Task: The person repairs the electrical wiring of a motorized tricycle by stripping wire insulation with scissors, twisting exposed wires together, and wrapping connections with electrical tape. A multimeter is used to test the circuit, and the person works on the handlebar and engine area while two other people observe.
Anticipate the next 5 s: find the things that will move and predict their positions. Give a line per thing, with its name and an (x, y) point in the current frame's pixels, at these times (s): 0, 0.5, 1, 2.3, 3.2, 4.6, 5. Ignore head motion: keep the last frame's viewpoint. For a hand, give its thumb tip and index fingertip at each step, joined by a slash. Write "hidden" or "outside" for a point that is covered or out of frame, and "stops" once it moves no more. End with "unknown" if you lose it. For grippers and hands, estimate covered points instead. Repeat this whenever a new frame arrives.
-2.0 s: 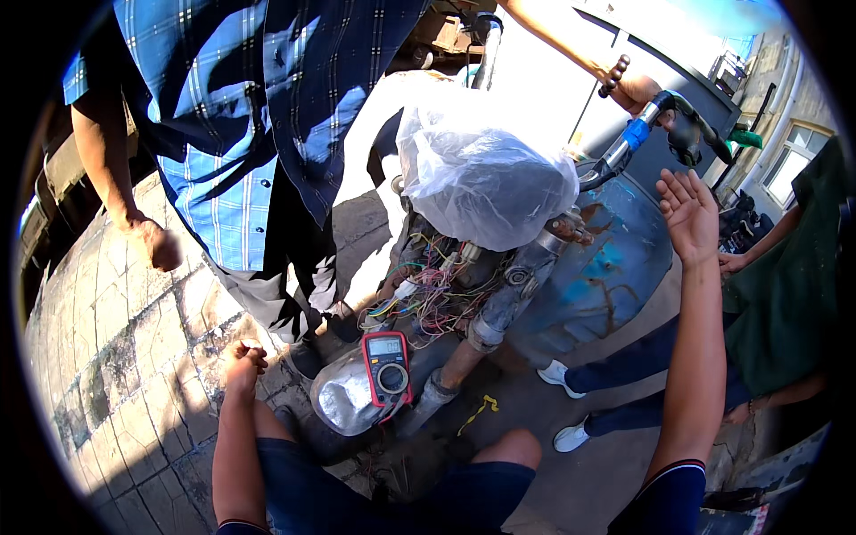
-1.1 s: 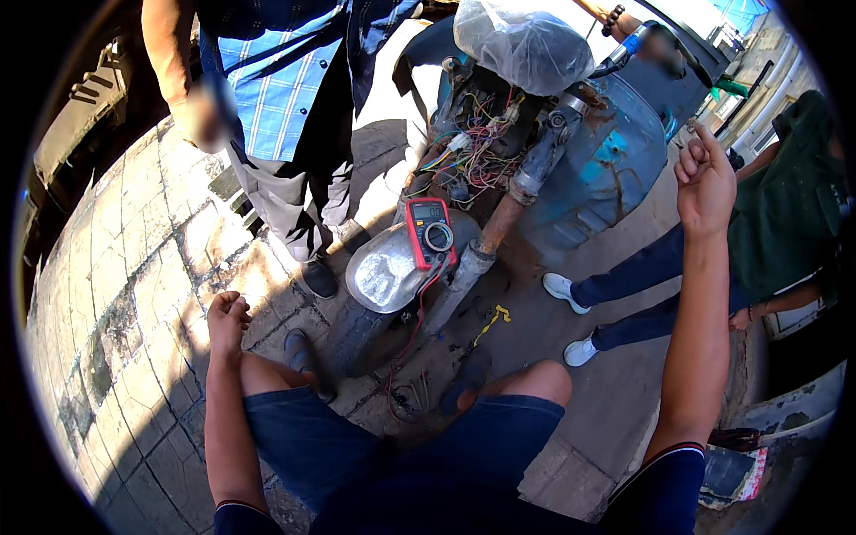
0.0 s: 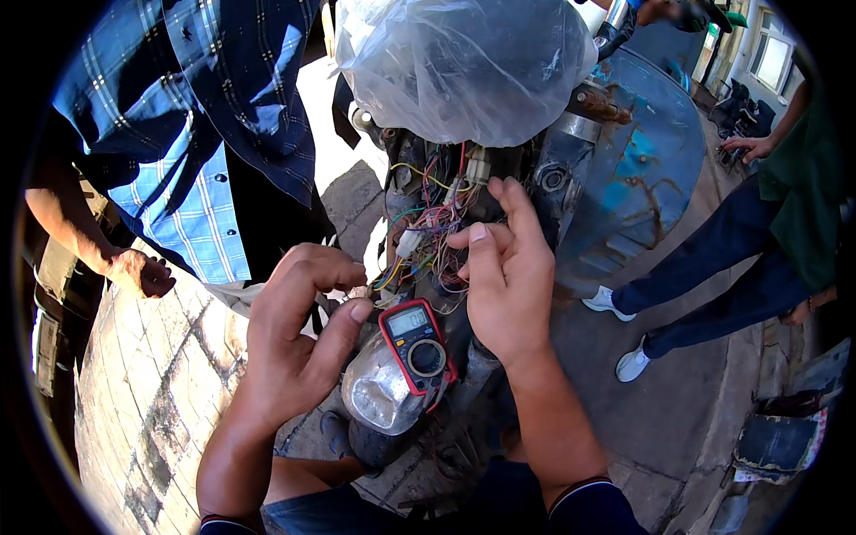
left hand: (362, 307)/(353, 280) (432, 230)/(460, 190) (474, 199)/(480, 179) (429, 204)/(436, 186) (448, 184)/(453, 174) (456, 169)/(460, 143) (460, 187)/(463, 164)
right hand: (478, 228)/(503, 185) (471, 183)/(474, 161) (477, 203)/(480, 168) (459, 224)/(459, 196) (466, 216)/(467, 185) (471, 211)/(468, 186) (450, 226)/(452, 194)

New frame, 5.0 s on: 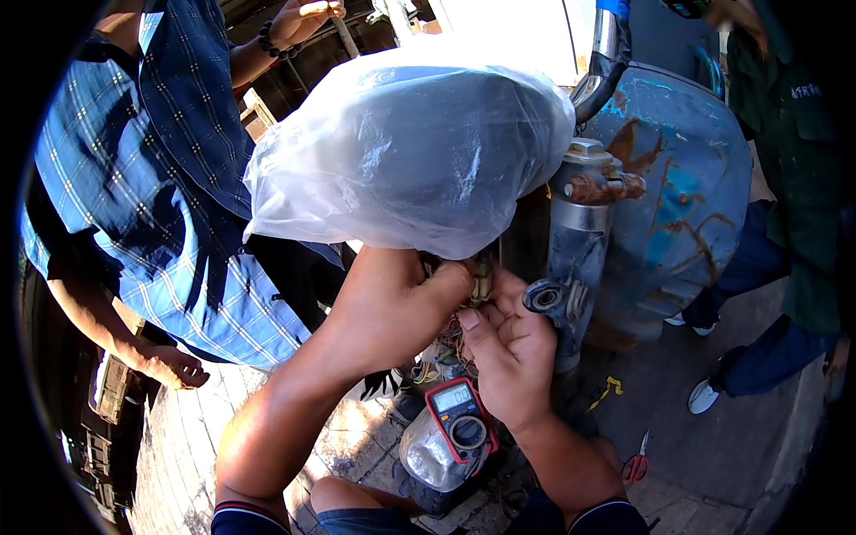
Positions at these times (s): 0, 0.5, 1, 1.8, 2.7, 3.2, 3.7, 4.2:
left hand: (466, 272)/(472, 241) (478, 322)/(466, 299) (497, 323)/(487, 281) (464, 321)/(470, 295) (444, 317)/(452, 279) (466, 273)/(464, 245) (463, 290)/(473, 285) (454, 296)/(459, 292)
right hand: (469, 310)/(472, 270) (469, 362)/(468, 314) (480, 368)/(479, 348) (481, 370)/(492, 334) (462, 338)/(481, 310) (479, 297)/(464, 306) (471, 315)/(465, 317) (462, 325)/(456, 322)

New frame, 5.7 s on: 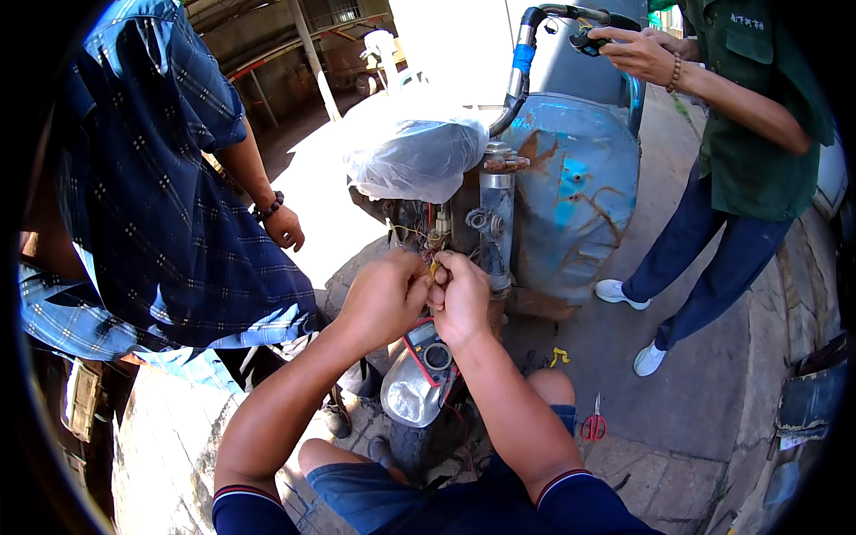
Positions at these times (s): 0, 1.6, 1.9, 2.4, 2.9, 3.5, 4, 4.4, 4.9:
short thin piece of bare wire: hidden (483, 353) (470, 365) hidden hidden hidden hidden hidden hidden
left hand: (425, 282)/(418, 278) (490, 363)/(490, 373) (462, 375)/(469, 378) (368, 421)/(372, 423) (287, 410)/(294, 407) (306, 420)/(309, 422) (297, 422)/(295, 428) (286, 429)/(287, 434) (264, 463)/(266, 465)
right hand: (444, 253)/(442, 263) (492, 350)/(487, 344) (477, 353)/(469, 356) (310, 376)/(309, 360) (204, 381)/(205, 358) (472, 426)/(474, 433) (637, 358)/(627, 364) (595, 494)/(591, 496) (590, 443)/(595, 442)

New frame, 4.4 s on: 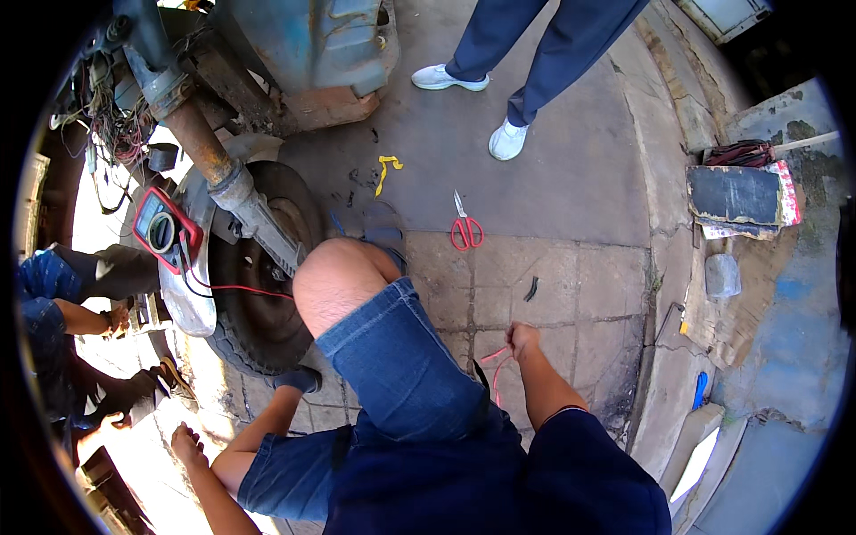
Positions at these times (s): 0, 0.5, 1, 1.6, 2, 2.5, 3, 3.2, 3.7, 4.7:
red-handled scissors: (464, 223) (464, 223) (462, 220) (468, 186) (340, 73) (123, 119) (115, 104) (106, 109) (94, 117) (92, 129)
left hand: (181, 421)/(184, 427) (196, 470)/(199, 470) (218, 495)/(224, 498) (170, 435)/(162, 432) (84, 302)/(78, 285) (72, 110)/(78, 87) (88, 82)/(96, 67) (95, 68)/(101, 49) (113, 59)/(114, 45) (110, 146)/(102, 119)
right hand: (512, 316)/(508, 322) (476, 259)/(483, 256) (462, 249)/(474, 237) (457, 194)/(457, 192) (332, 151)/(335, 97) (149, 155)/(177, 102) (130, 132)/(159, 99) (116, 132)/(137, 133) (113, 136)/(130, 147) (138, 157)/(151, 162)

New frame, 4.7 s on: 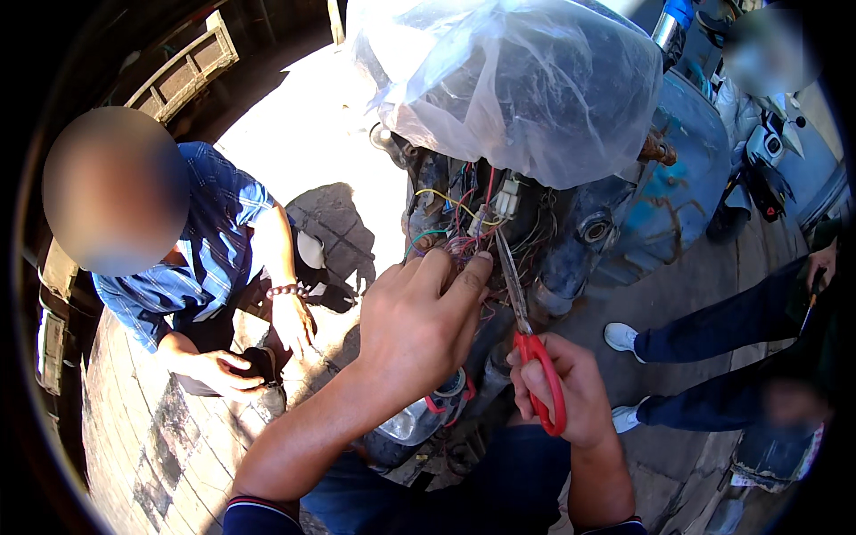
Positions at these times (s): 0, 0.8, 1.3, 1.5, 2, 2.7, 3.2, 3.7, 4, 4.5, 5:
red-handled scissors: (526, 337) (522, 324) (514, 314) (526, 293) (527, 256) (563, 261) (568, 274) (544, 317) (538, 314) (528, 341) (524, 372)
yellow electrical wire: (441, 197) (449, 214) (443, 222) (443, 225) hidden hidden hidden (431, 200) (434, 202) (437, 214) (437, 215)
left hand: (470, 299)/(478, 263) (422, 218)/(421, 211) (410, 232)/(411, 232) (410, 240)/(409, 242) (478, 233)/(466, 183) (492, 235)/(494, 210) (463, 256)/(471, 246) (435, 229)/(441, 175) (405, 221)/(409, 172) (406, 224)/(409, 192) (401, 221)/(404, 199)
right hand: (518, 365)/(511, 362) (547, 368)/(522, 359) (552, 356)/(512, 351) (567, 347)/(520, 344) (583, 319)/(513, 333) (589, 316)/(515, 346) (598, 323)/(514, 352) (524, 375)/(519, 361) (524, 357)/(520, 358) (531, 326)/(528, 358) (534, 319)/(533, 354)

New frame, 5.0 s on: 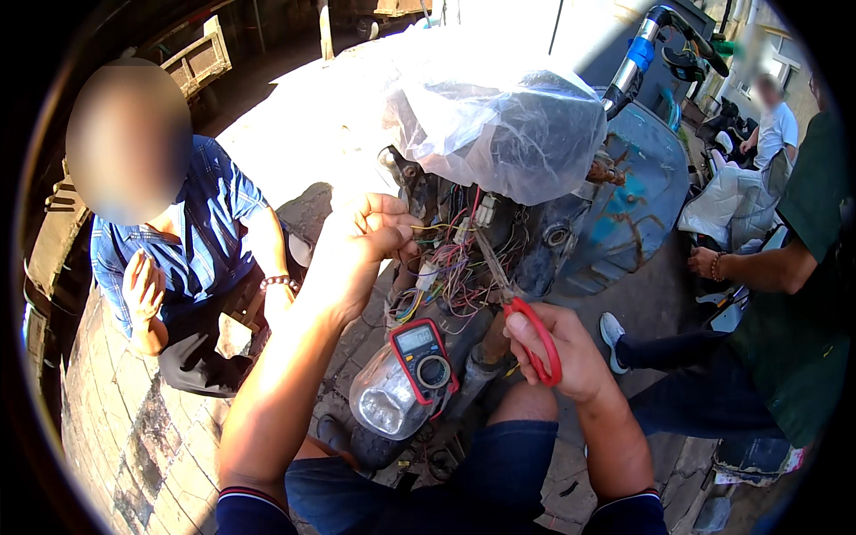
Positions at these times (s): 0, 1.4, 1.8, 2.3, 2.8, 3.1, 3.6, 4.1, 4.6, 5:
red-handled scissors: (515, 308) (542, 409) (569, 425) (581, 464) stops
yellow electrical wire: (432, 227) (433, 234) (430, 232) (431, 240) (431, 252) (431, 253) (436, 259) (437, 260) (440, 202) (440, 213)
left hand: (402, 231)/(404, 213) (417, 239)/(421, 248) (409, 232)/(416, 244) (415, 231)/(420, 247) (420, 230)/(432, 242) (422, 232)/(432, 245) (425, 231)/(436, 247) (431, 224)/(443, 242) (419, 186)/(425, 209) (391, 228)/(389, 229)
right hand: (513, 314)/(513, 345) (500, 437)/(518, 404) (557, 434)/(570, 428) (560, 380)/(560, 374) (420, 276)/(409, 271) (412, 278)/(403, 267) (434, 272)/(422, 302) (444, 279)/(438, 309) (453, 289)/(422, 289) (464, 297)/(456, 290)

